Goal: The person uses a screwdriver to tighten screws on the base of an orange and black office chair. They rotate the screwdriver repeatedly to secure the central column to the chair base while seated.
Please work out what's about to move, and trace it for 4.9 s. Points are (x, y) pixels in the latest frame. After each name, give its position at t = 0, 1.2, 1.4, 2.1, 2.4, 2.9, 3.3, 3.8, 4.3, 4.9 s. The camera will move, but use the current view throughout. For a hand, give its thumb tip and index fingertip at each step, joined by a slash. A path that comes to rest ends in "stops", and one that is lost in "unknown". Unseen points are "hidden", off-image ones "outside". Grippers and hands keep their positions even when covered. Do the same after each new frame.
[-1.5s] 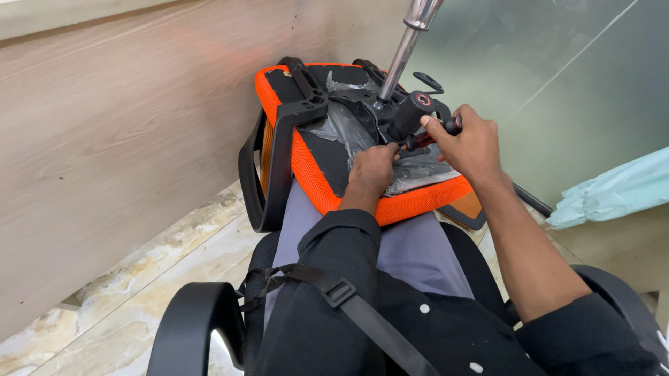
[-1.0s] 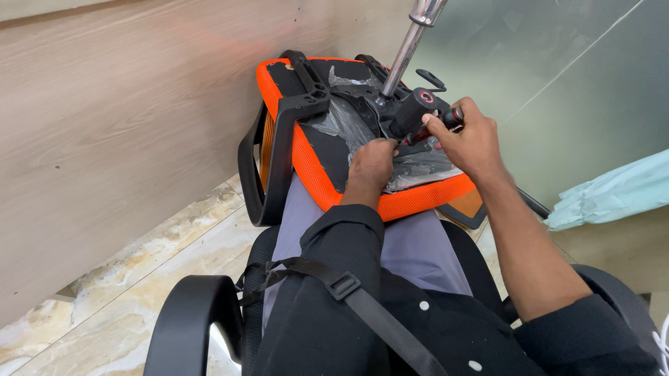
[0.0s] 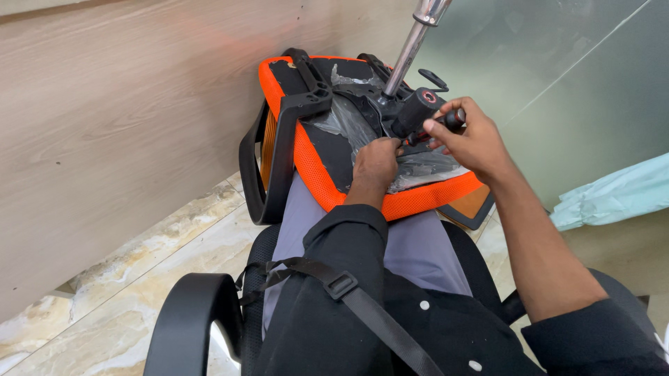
right hand: (431, 120)/(445, 114) (430, 132)/(432, 109) (430, 127)/(438, 120) (430, 125)/(445, 119) (427, 129)/(432, 122) (432, 123)/(446, 122) (427, 125)/(437, 115) (428, 130)/(426, 117) (428, 130)/(428, 105) (428, 128)/(430, 113)

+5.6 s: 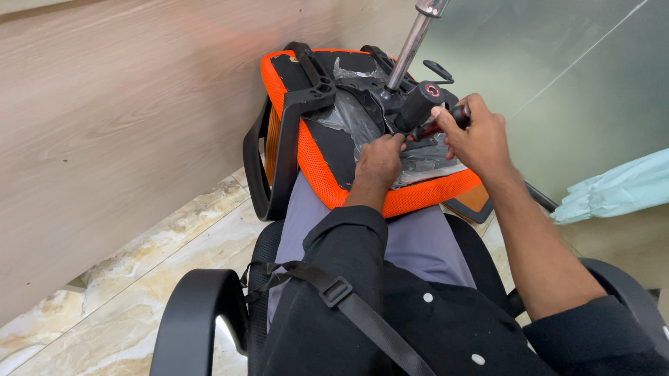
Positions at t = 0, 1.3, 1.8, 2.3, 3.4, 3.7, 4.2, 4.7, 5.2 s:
right hand: (439, 116)/(453, 116) (441, 124)/(441, 113) (440, 119)/(446, 110) (443, 119)/(442, 111) (436, 117)/(446, 109) (437, 123)/(435, 103) (434, 123)/(437, 105) (437, 126)/(431, 106) (435, 127)/(440, 100)

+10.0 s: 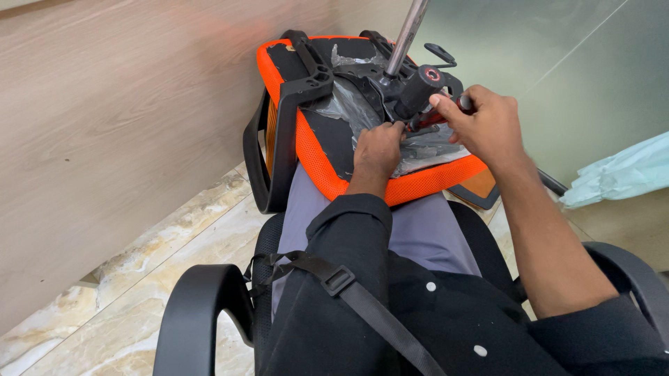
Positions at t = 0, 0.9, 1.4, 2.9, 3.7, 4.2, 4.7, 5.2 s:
red and black screwdriver: (436, 114) (438, 114) (440, 112) (438, 111) (431, 123) (439, 128) (432, 138) (433, 139)
right hand: (438, 104)/(458, 113) (444, 105)/(449, 104) (445, 104)/(452, 101) (445, 101)/(454, 95) (434, 130)/(437, 108) (445, 133)/(447, 116) (434, 147)/(438, 123) (432, 153)/(440, 131)

